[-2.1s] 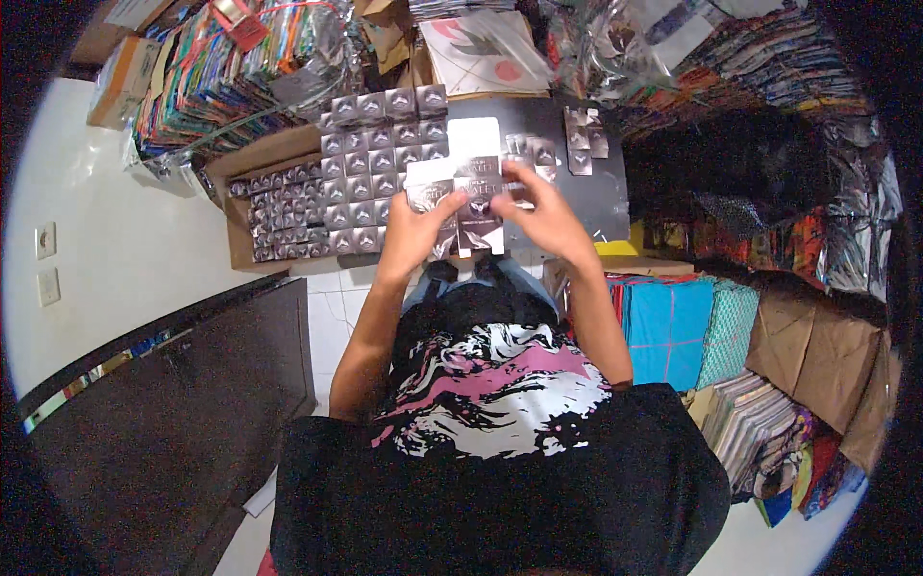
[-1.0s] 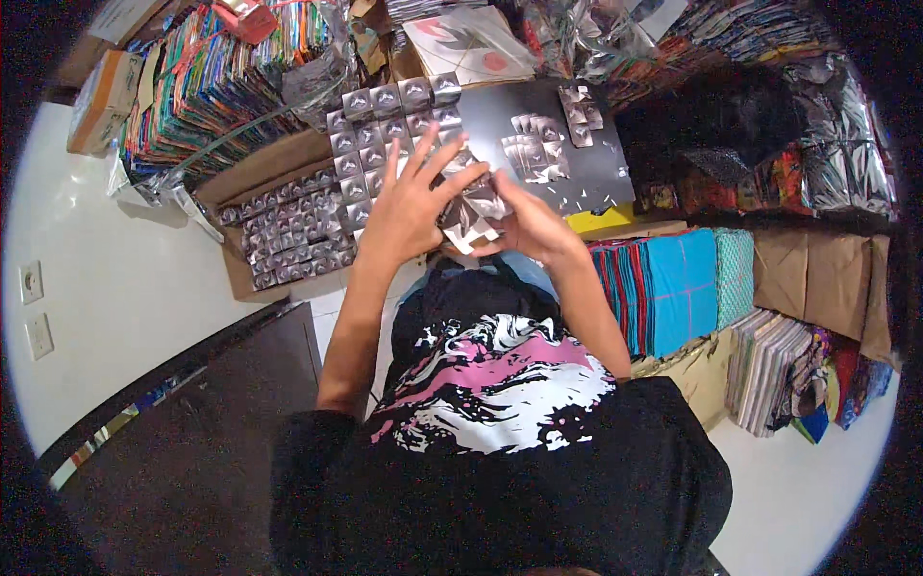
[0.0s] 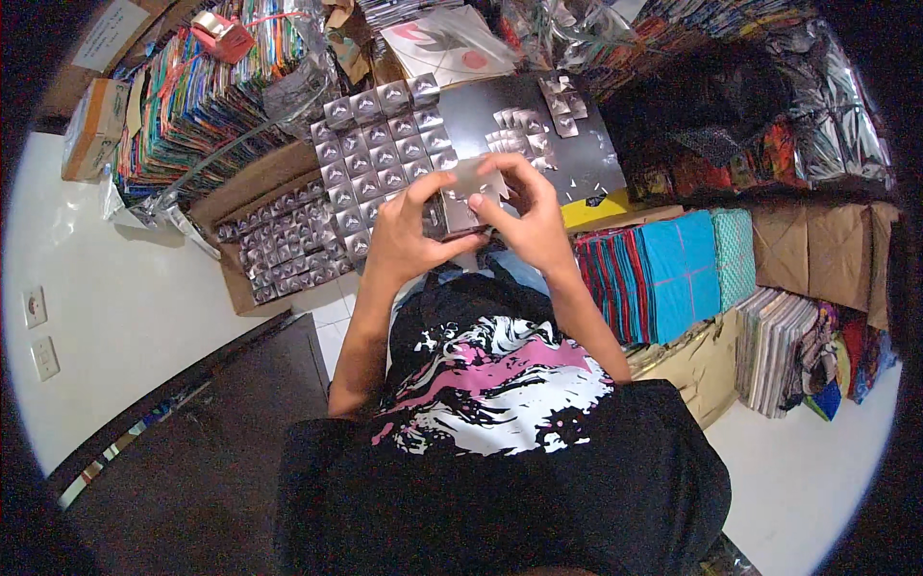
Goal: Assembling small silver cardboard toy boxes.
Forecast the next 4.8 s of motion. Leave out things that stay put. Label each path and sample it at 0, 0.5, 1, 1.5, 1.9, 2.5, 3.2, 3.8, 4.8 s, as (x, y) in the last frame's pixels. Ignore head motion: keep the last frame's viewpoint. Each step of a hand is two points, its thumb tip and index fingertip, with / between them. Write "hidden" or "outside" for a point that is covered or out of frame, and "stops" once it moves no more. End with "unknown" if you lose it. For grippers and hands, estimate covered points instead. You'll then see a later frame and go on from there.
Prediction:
small silver cardboard box: (460, 206) (449, 201) (451, 191) (468, 182) (463, 187) (471, 204) (462, 196) (471, 207) (495, 208)
left hand: (480, 243)/(447, 171) (468, 229)/(433, 160) (476, 221)/(436, 160) (482, 213)/(494, 186) (480, 217)/(449, 175) (456, 225)/(469, 192) (468, 219)/(450, 178) (461, 227)/(465, 189) (470, 233)/(494, 202)
right hand: (469, 204)/(478, 175) (469, 217)/(464, 201) (468, 218)/(459, 185) (474, 218)/(478, 193) (490, 214)/(489, 183) (486, 202)/(487, 175) (487, 217)/(472, 187) (483, 231)/(482, 186) (514, 206)/(508, 200)

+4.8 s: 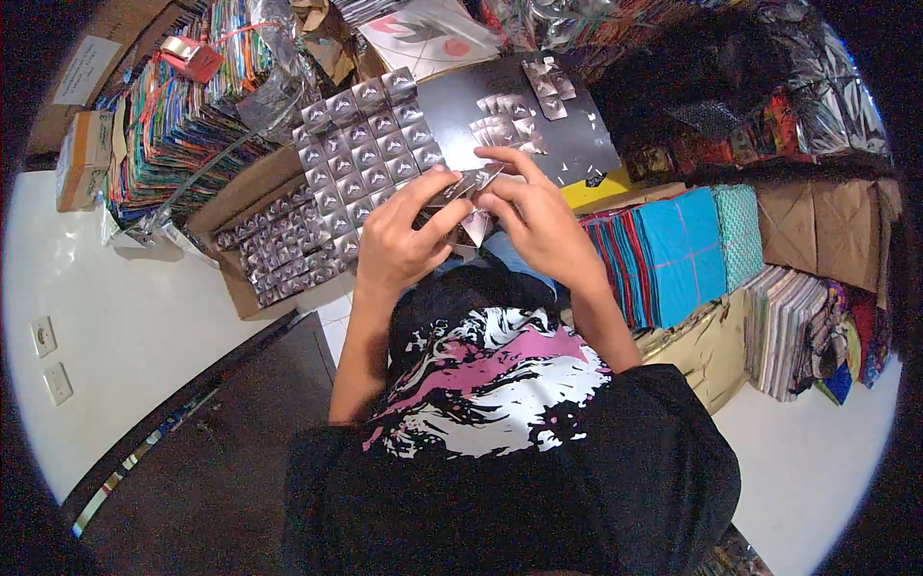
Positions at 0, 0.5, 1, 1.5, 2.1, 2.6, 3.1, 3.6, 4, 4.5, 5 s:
small silver cardboard box: (467, 206) (452, 213) (456, 234) (456, 235) (450, 220) (439, 221) (435, 218) (435, 218) (434, 215) (417, 205) (428, 201)
left hand: (446, 232)/(464, 200) (459, 238)/(445, 192) (453, 248)/(458, 206) (446, 253)/(455, 202) (452, 241)/(449, 186) (449, 243)/(440, 187) (455, 247)/(437, 180) (453, 246)/(433, 177) (451, 242)/(427, 174) (379, 176)/(424, 169) (392, 192)/(396, 169)
right hand: (485, 202)/(481, 196) (482, 194)/(477, 168) (492, 209)/(482, 191) (484, 218)/(481, 201) (484, 219)/(482, 188) (483, 211)/(470, 195) (482, 212)/(464, 195) (487, 213)/(469, 198) (489, 213)/(460, 184) (464, 209)/(445, 196) (450, 229)/(437, 221)

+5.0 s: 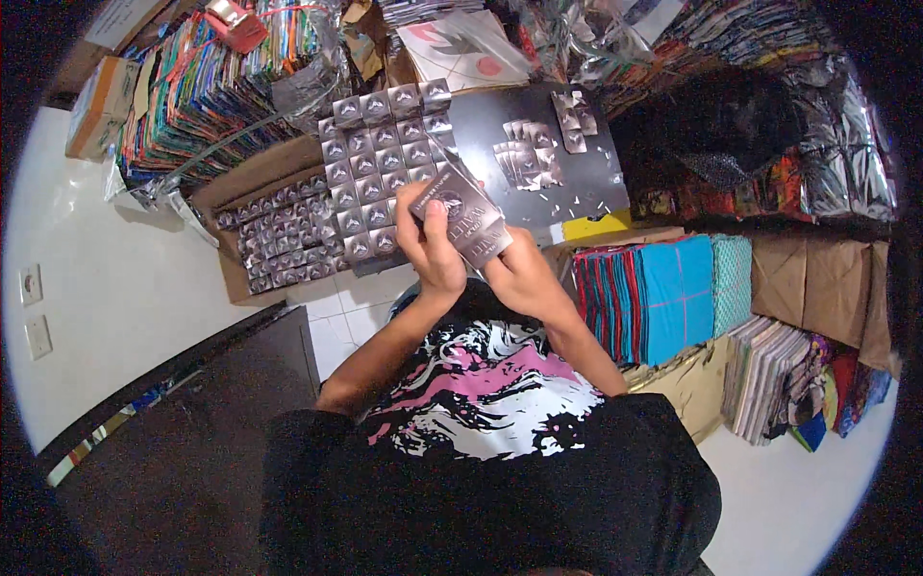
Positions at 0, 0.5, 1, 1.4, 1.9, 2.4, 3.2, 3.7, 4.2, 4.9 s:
small silver cardboard box: (461, 216) (475, 204) (553, 152) (589, 132) (597, 134) (595, 139) (523, 161) (482, 192) (452, 211) (445, 220)
left hand: (430, 201)/(434, 179) (450, 190)/(446, 161) (563, 176)/(516, 97) (601, 160)/(564, 105) (603, 174)/(572, 106) (601, 178)/(574, 109) (539, 201)/(509, 121) (496, 233)/(477, 144) (466, 250)/(459, 162) (463, 259)/(451, 176)
right hand: (479, 246)/(466, 236) (486, 235)/(468, 218) (607, 147)/(599, 119) (611, 137)/(609, 111) (630, 139)/(628, 123) (621, 149)/(622, 131) (557, 174)/(549, 152) (514, 188)/(474, 146) (486, 202)/(449, 161) (466, 211)/(448, 167)

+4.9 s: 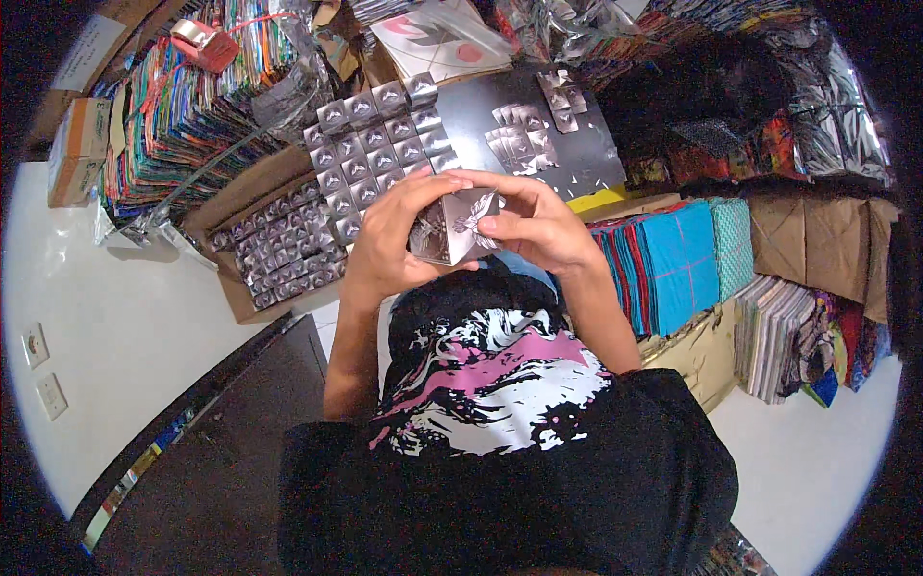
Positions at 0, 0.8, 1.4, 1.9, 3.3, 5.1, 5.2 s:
small silver cardboard box: (456, 226) (517, 160) (580, 146) (553, 163) (441, 183) (560, 123) (574, 126)
left hand: (477, 263)/(457, 182) (467, 134)/(495, 134) (553, 119)/(548, 110) (501, 129)/(531, 127) (429, 164)/(417, 152) (568, 118)/(525, 94) (584, 143)/(540, 98)
right hand: (476, 216)/(451, 171) (564, 169)/(550, 161) (592, 168)/(581, 168) (583, 166)/(564, 118) (488, 227)/(464, 195) (600, 156)/(590, 144) (613, 149)/(601, 142)

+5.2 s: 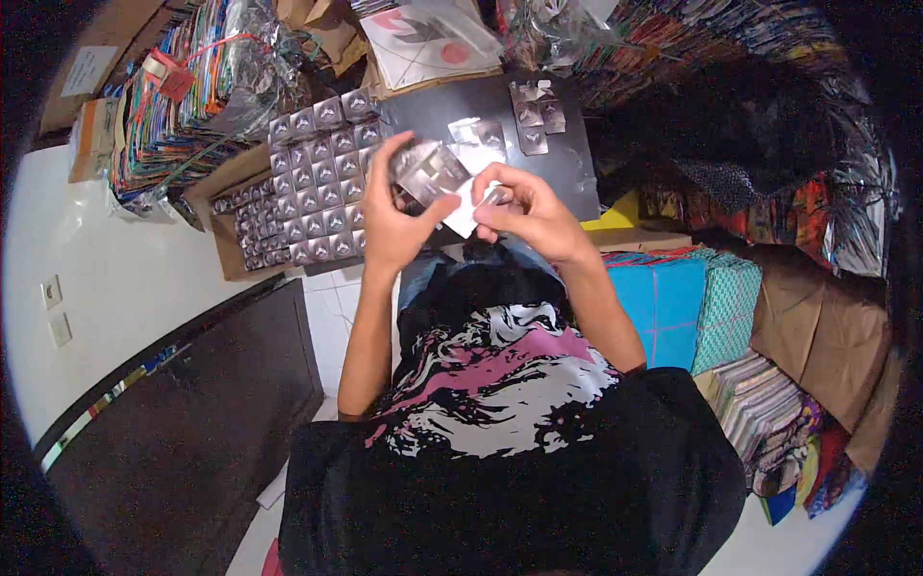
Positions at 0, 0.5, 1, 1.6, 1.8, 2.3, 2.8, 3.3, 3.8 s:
small silver cardboard box: (437, 177) (448, 197) (385, 220) (328, 248) (318, 257) (298, 270) (296, 281) (306, 278) (367, 248)
left hand: (455, 195)/(409, 140) (469, 235)/(432, 174) (413, 247)/(369, 183) (351, 279)/(312, 207) (339, 290)/(301, 219) (317, 299)/(285, 238) (312, 310)/(285, 250) (324, 307)/(296, 248) (389, 279)/(361, 212)
right hand: (476, 210)/(471, 198) (475, 183)/(484, 145) (382, 259)/(371, 204) (327, 285)/(315, 239) (315, 296)/(311, 248) (298, 303)/(291, 266) (296, 312)/(290, 277) (307, 307)/(301, 274) (376, 281)/(369, 240)

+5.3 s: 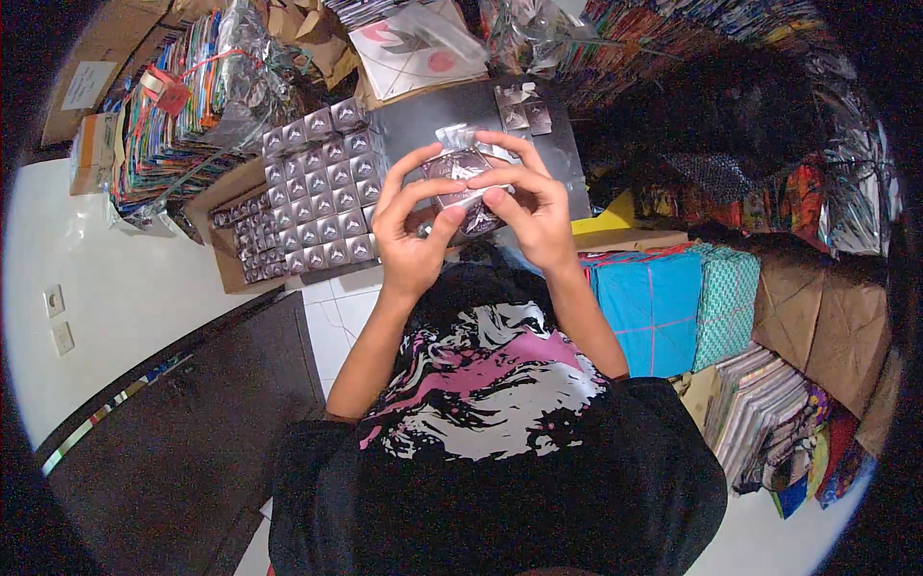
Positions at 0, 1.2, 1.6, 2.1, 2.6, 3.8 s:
small silver cardboard box: (464, 194) (250, 164) (271, 149) (254, 151) stops
small silver cardboard box: hidden (444, 171) (444, 171) (444, 171) (452, 172) (389, 175)
left hand: (463, 204)/(457, 184) (256, 176)/(240, 157) (278, 161)/(264, 139) (257, 168)/(233, 161) (336, 222)/(333, 219) (391, 205)/(366, 175)
right hand: (482, 193)/(469, 182) (438, 192)/(436, 186) (446, 226)/(447, 217) (453, 218)/(460, 209) (452, 194)/(477, 159) (408, 155)/(416, 138)

